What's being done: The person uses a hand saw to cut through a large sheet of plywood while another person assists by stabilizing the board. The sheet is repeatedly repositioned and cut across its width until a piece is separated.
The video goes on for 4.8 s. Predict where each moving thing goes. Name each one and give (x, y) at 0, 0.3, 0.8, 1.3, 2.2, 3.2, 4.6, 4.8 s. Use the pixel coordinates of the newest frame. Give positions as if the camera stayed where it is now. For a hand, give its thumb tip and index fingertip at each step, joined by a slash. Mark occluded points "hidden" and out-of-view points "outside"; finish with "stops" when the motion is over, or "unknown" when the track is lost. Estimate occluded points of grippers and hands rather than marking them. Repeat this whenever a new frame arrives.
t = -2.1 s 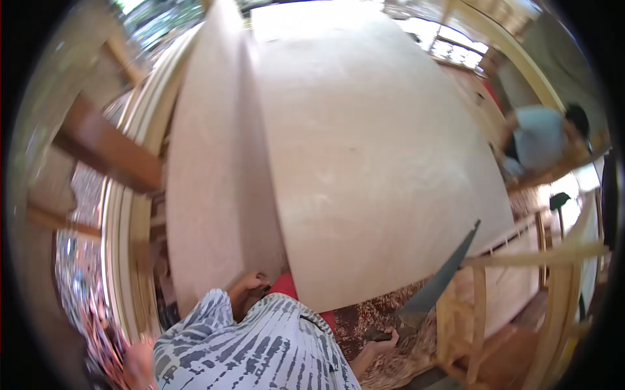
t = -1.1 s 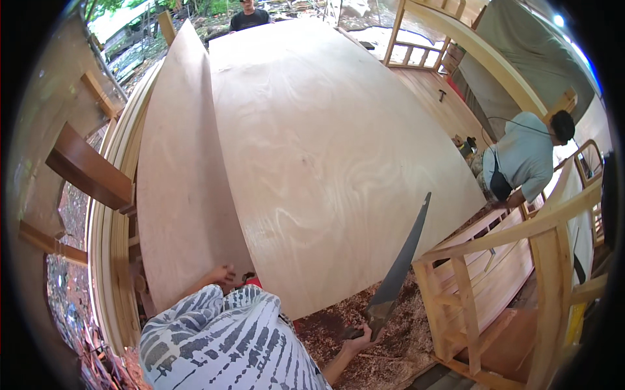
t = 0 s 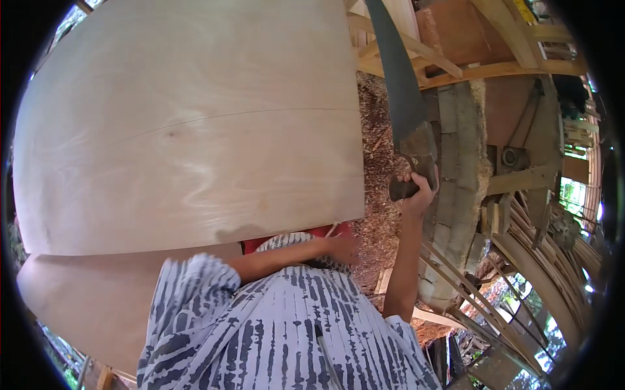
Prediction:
hand saw with wooden handle: (408, 112) (394, 127) (304, 53) (206, 21) (194, 61) (194, 61) (122, 20) (63, 64)
large plywood sheet: (195, 122) (195, 122) (125, 112) (122, 98) (199, 59) (94, 106) (54, 75) (54, 75)
left hand: (360, 256)/(356, 241) (340, 248)/(337, 238) (149, 210)/(143, 223) (145, 206)/(148, 206) (140, 160)/(126, 152) (103, 206)/(93, 217) (58, 180)/(54, 186) (50, 187)/(44, 193)
right hand: (412, 173)/(419, 160) (399, 191)/(398, 190) (351, 108)/(349, 114) (263, 58)/(264, 63) (314, 133)/(324, 135) (286, 114)/(297, 118) (107, 71)/(104, 80) (73, 90)/(74, 99)

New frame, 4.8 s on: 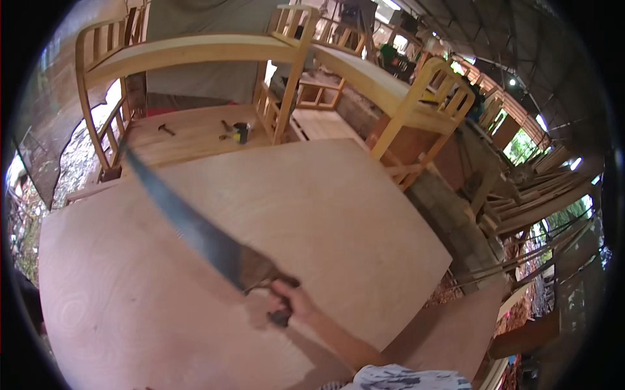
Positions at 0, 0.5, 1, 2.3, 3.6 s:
hand saw with wooden handle: (220, 249) (178, 303) (155, 296) (119, 327) (172, 310)
left hand: outside (152, 388)/outside (116, 376)/(104, 380) outside outside
right hand: (274, 284)/(275, 293) (237, 318)/(232, 312) (205, 311)/(207, 312) (153, 346)/(153, 339) (209, 326)/(206, 336)

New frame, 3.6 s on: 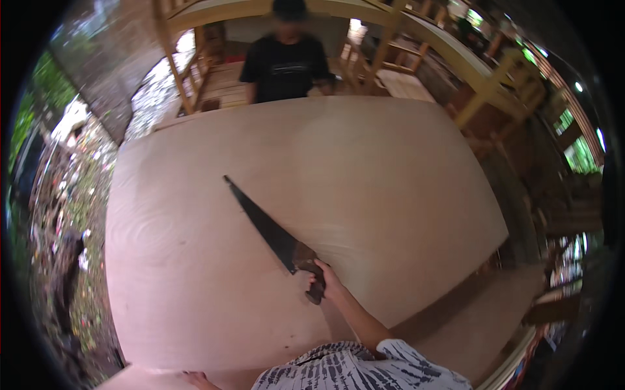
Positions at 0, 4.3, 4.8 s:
hand saw with wooden handle: (279, 242) (271, 210) (271, 210)

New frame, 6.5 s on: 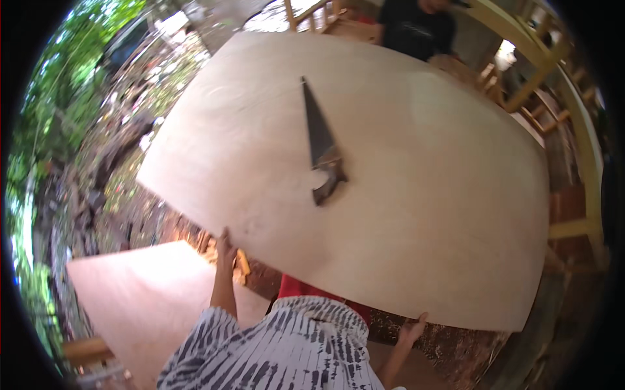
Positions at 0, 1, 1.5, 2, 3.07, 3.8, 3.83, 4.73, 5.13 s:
hand saw with wooden handle: (321, 146) (321, 146) (321, 146) (321, 146) (321, 146) (299, 154) (298, 153) stops
large plywood sheet: (356, 175) (333, 171) (323, 166) (371, 160) (356, 171) (283, 158) (283, 158) (343, 174) (340, 160)
left hand: (222, 226)/(229, 222) (226, 240)/(234, 237) (233, 237)/(235, 233) (220, 222)/(227, 218) (228, 251)/(235, 247) (236, 233)/(220, 218) (232, 230)/(216, 216) (189, 219)/(196, 217) (187, 222)/(189, 219)
right hand: (425, 312)/(421, 307) (430, 317)/(427, 310) (427, 312)/(421, 303) (418, 291)/(411, 285) (407, 312)/(401, 309) (332, 199)/(351, 198) (332, 197)/(351, 196) (402, 307)/(399, 306) (398, 310)/(395, 315)

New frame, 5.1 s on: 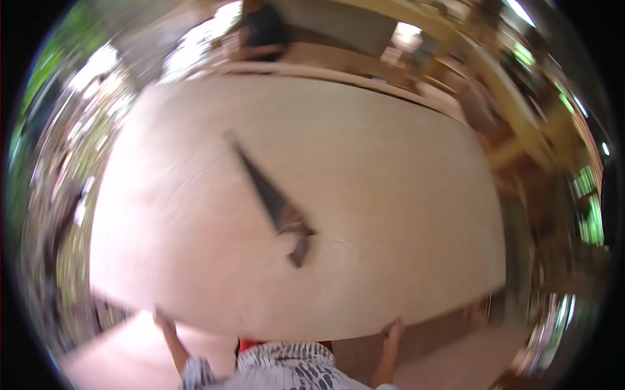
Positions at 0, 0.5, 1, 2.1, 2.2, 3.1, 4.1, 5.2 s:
hand saw with wooden handle: (273, 203) (244, 206) (144, 171) (85, 231) (86, 232) (90, 230) (87, 230) (87, 222)
large plywood sheet: (298, 200) (128, 250) stops
left hand: (152, 305)/(153, 301) (140, 259)/(125, 257) (104, 223)/(96, 222) (104, 217)/(111, 229) (104, 216)/(111, 228) (104, 216)/(110, 228) (104, 218)/(111, 229) (106, 214)/(112, 223)
right hand: (393, 313)/(390, 317) (302, 239)/(315, 238) (204, 183)/(207, 185) (97, 233)/(99, 219) (96, 234)/(96, 220) (93, 233)/(95, 220) (92, 228)/(94, 220) (90, 217)/(96, 211)

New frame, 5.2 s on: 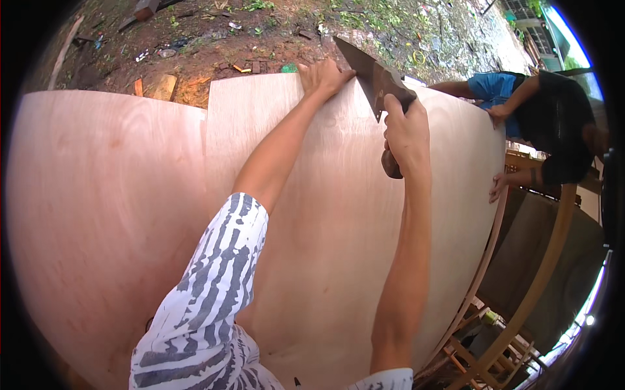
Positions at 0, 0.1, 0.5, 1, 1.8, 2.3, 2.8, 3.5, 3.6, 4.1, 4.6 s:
hand saw with wooden handle: (374, 83) (380, 92) (377, 77) (368, 87) (375, 100) (373, 76) (369, 78) (399, 131) (415, 187) (405, 162) (381, 110)
right hand: (391, 105)/(393, 107) (395, 122)/(399, 120) (391, 105)/(394, 104) (382, 125)/(386, 118) (397, 126)/(398, 126) (387, 95)/(394, 96) (384, 91)/(387, 90) (406, 164)/(408, 156) (433, 252)/(436, 225) (423, 201)/(425, 183) (395, 139)/(398, 133)

